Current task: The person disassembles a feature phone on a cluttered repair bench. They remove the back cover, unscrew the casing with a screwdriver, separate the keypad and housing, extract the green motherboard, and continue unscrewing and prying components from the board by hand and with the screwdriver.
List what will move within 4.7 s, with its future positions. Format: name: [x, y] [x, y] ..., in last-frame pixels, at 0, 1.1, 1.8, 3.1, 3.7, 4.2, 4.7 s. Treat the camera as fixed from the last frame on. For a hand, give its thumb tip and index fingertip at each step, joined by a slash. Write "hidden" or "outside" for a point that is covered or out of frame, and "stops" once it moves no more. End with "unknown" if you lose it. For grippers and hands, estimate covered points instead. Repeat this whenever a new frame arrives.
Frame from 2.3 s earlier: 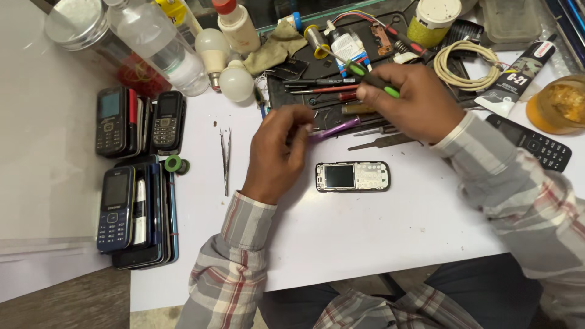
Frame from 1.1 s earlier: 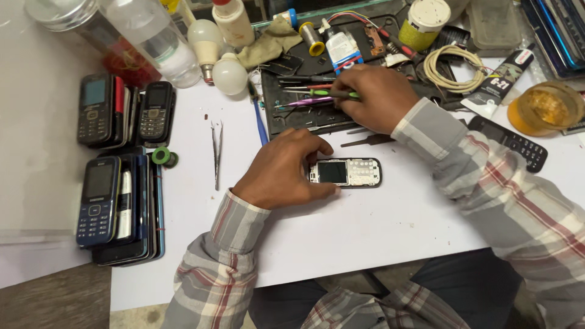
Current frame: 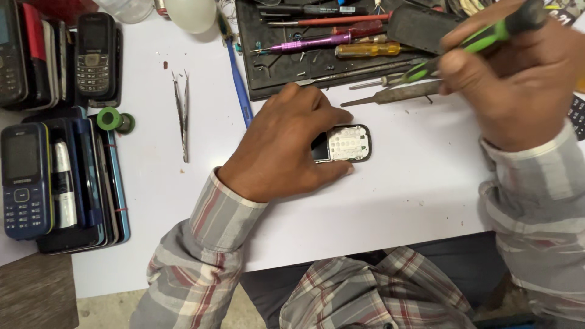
green and black screwdriver: [462, 49] [409, 88] [404, 86] [394, 78] [385, 94] [382, 106] [400, 84]
opened feature phone with exposed white keypad: [330, 144] [332, 147] [331, 149] [329, 151] [332, 153] [362, 159] [363, 160]
left hand: [342, 170]/[342, 121] [344, 168]/[345, 129] [343, 169]/[346, 129] [341, 169]/[346, 130] [342, 170]/[347, 131] [360, 146]/[365, 115] [367, 134]/[365, 121]
right hand: [445, 55]/[456, 49] [386, 102]/[397, 83] [383, 105]/[393, 58] [383, 116]/[400, 59] [373, 112]/[381, 54] [394, 116]/[378, 71] [409, 79]/[413, 53]

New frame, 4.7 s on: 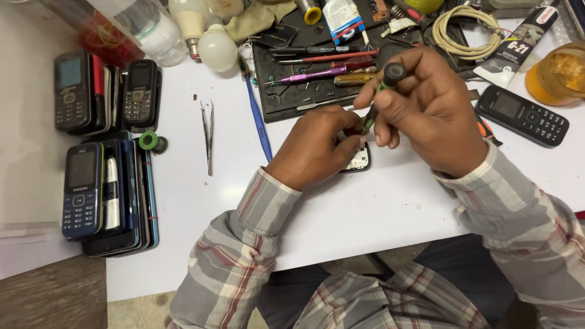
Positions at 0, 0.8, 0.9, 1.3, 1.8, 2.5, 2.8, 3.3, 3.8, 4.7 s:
green and black screwdriver: [379, 99] [374, 102] [375, 101] [378, 95] [379, 96] [386, 119] [384, 124] [383, 134] [378, 145] [376, 138]
opened feature phone with exposed white keypad: [355, 160] [354, 159] [354, 159] [357, 156] [357, 155] [357, 155] [335, 156] stops
left hand: [360, 143]/[358, 134] [360, 141]/[360, 125] [360, 143]/[359, 125] [351, 144]/[357, 132] [352, 142]/[355, 134] [357, 137]/[355, 130] [344, 116]/[340, 112] [312, 101]/[307, 99] [292, 93]/[289, 93] [326, 101]/[316, 102]
right hand: [385, 94]/[388, 76] [382, 100]/[384, 81] [383, 93]/[381, 82] [385, 98]/[385, 77] [384, 95]/[387, 77] [400, 121]/[394, 103] [397, 126]/[390, 109] [390, 138]/[394, 118] [390, 148]/[376, 134] [391, 138]/[367, 127]

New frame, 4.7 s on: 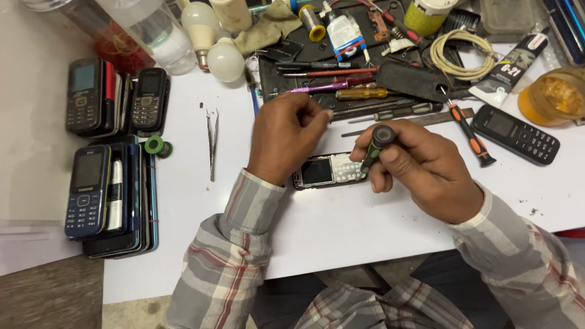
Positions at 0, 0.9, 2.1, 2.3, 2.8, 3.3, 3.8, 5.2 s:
green and black screwdriver: [373, 154] [372, 153] [368, 151] [366, 153] [385, 134] [404, 106] [400, 108] [406, 109]
opened feature phone with exposed white keypad: [331, 170] [345, 172] [343, 173] [343, 173] [344, 173] [352, 173] [362, 169] [330, 173]
left hand: [326, 115]/[317, 116] [340, 176]/[349, 157] [344, 180]/[345, 166] [345, 180]/[345, 165] [349, 178]/[352, 173] [352, 178]/[350, 176] [354, 173]/[345, 167] [352, 152]/[351, 144]
right hand: [388, 154]/[365, 143] [376, 159]/[377, 140] [383, 147]/[361, 137] [381, 152]/[359, 132] [405, 132]/[387, 120] [426, 98]/[409, 95] [421, 97]/[403, 96] [426, 99]/[410, 96]

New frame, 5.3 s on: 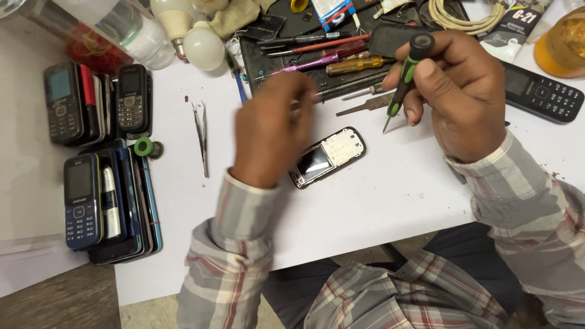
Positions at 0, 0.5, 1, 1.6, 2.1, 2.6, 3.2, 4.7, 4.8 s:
green and black screwdriver: [405, 78] [408, 79] [409, 79] [410, 80] [410, 80] [412, 80] [414, 83] [383, 96] [381, 98]
opened feature phone with exposed white keypad: [327, 156] [327, 156] [327, 156] [331, 169] [326, 161] [324, 145] [333, 140] [336, 158] [336, 158]
left hand: [311, 95]/[311, 90] [262, 86]/[260, 87] [324, 137]/[302, 125] [356, 156]/[322, 119] [316, 130]/[316, 109] [343, 168]/[328, 127] [320, 149]/[311, 110] [322, 174]/[330, 139] [322, 173]/[329, 138]
right hand: [429, 63]/[410, 61] [432, 65]/[412, 64] [431, 63]/[417, 64] [427, 60]/[420, 57] [428, 60]/[425, 59] [428, 61]/[418, 56] [428, 67]/[422, 59] [386, 91]/[392, 80] [383, 95]/[388, 83]

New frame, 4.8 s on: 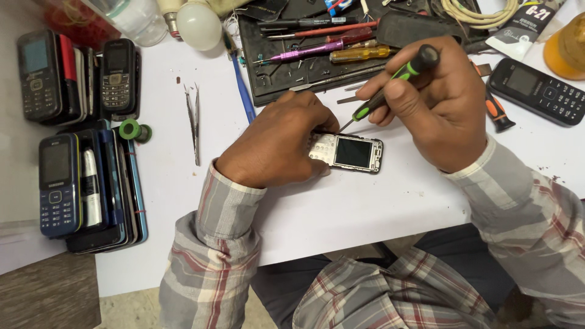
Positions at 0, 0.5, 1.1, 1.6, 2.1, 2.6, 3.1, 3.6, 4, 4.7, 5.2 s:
green and black screwdriver: [391, 88] [384, 81] [390, 79] [419, 55] [447, 41] [425, 67] [415, 73] [417, 53] [420, 53] [456, 41] [437, 43]
opened feature phone with exposed white keypad: [337, 151] [338, 151] [340, 150] [352, 137] [314, 111] [322, 114] [325, 114] [327, 114] [327, 113] [330, 112] [333, 116]
left hand: [321, 167]/[331, 129] [320, 167]/[333, 130] [314, 161]/[322, 121] [325, 146]/[333, 103] [307, 73]/[324, 79] [348, 113]/[332, 86] [349, 112]/[331, 84] [356, 110]/[340, 77] [356, 101]/[340, 78] [356, 108]/[343, 80] [366, 115]/[349, 90]
right hand: [393, 85]/[399, 72] [392, 69]/[393, 57] [406, 51]/[405, 51] [416, 55]/[418, 45] [428, 46]/[435, 31] [394, 79]/[401, 61] [381, 85]/[390, 73] [410, 51]/[397, 53] [414, 54]/[402, 53] [431, 47]/[429, 39] [428, 45]/[417, 49]

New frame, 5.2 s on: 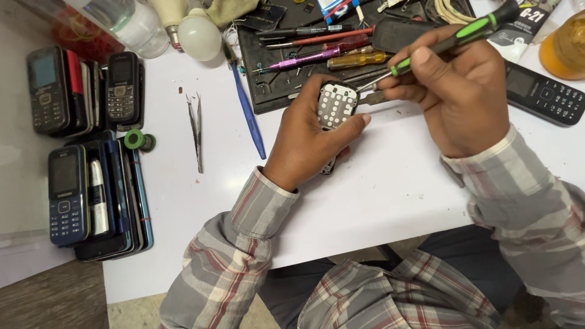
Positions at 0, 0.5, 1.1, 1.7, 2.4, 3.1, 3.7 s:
green and black screwdriver: [433, 49] [425, 52] [433, 51] [432, 55] [445, 59] [411, 67] [439, 50]
opened feature phone with exposed white keypad: [334, 122] [335, 120] [331, 109] [331, 110] [335, 111] [339, 113] [342, 110]
left hand: [366, 121]/[348, 96] [359, 120]/[319, 89] [365, 119]/[333, 81] [360, 119]/[340, 76] [355, 123]/[344, 80] stops
right hand: [425, 52]/[415, 55] [419, 50]/[405, 57] [425, 52]/[415, 51] [417, 58]/[414, 60] [417, 65]/[419, 56] [427, 52]/[412, 63] [430, 48]/[420, 58]

